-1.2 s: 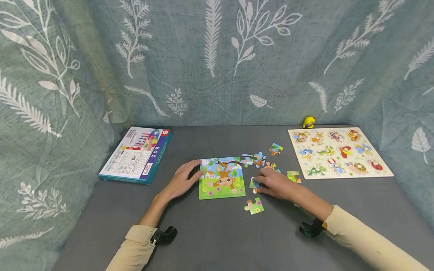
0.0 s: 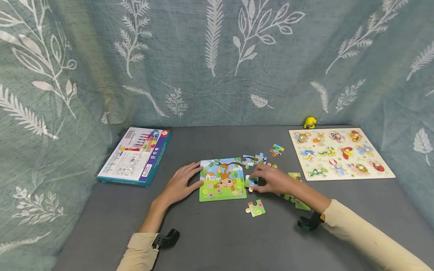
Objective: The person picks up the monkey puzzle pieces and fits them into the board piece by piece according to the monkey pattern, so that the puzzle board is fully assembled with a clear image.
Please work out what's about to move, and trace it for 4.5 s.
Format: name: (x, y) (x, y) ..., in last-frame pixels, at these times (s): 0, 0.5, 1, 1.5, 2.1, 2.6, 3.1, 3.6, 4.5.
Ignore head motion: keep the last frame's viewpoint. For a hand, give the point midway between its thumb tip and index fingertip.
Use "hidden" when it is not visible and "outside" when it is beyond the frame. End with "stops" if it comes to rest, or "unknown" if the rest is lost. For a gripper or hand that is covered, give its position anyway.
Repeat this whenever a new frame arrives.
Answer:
blue sky and leaf corner jigsaw piece: (252, 182) (219, 170) (212, 167) (208, 168) (208, 169) (207, 167) stops
right hand: (241, 182) (212, 172) (203, 170) (202, 170) (202, 170) (202, 169) (202, 170) (202, 168) (277, 165)

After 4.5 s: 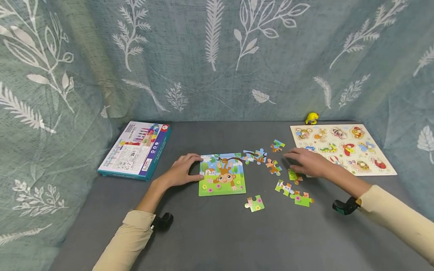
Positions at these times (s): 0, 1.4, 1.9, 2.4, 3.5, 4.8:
right hand: (277, 161) (278, 179) (274, 174) (264, 169) (252, 155) (247, 156)

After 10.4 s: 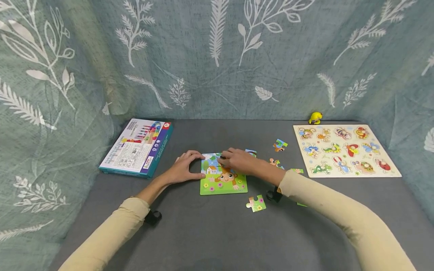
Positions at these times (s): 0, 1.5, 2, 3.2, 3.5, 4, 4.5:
blue corner jigsaw piece with curved branch: (251, 153) (251, 153) (251, 153) (250, 156) (249, 155) (248, 151) (235, 161)
right hand: (213, 163) (273, 153) (290, 156) (247, 165) (242, 164) (236, 159) (225, 167)

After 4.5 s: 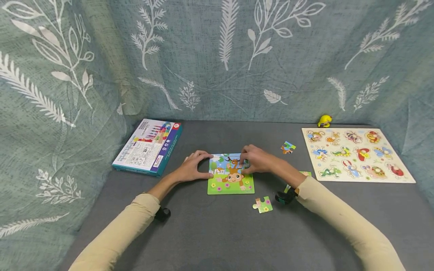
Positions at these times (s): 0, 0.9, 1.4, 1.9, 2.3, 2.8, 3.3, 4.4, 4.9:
right hand: (232, 168) (232, 168) (231, 169) (232, 169) (233, 170) (232, 168) (231, 166) (229, 171) (221, 173)

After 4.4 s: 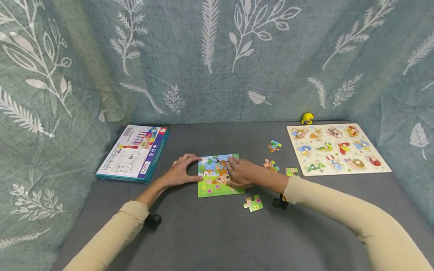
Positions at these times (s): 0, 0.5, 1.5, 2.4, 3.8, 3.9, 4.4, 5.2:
green jigsaw piece with white house: hidden hidden hidden hidden (276, 191) (274, 192) (273, 190) (208, 173)
right hand: (218, 173) (210, 176) (207, 173) (211, 165) (271, 196) (269, 197) (267, 191) (202, 173)

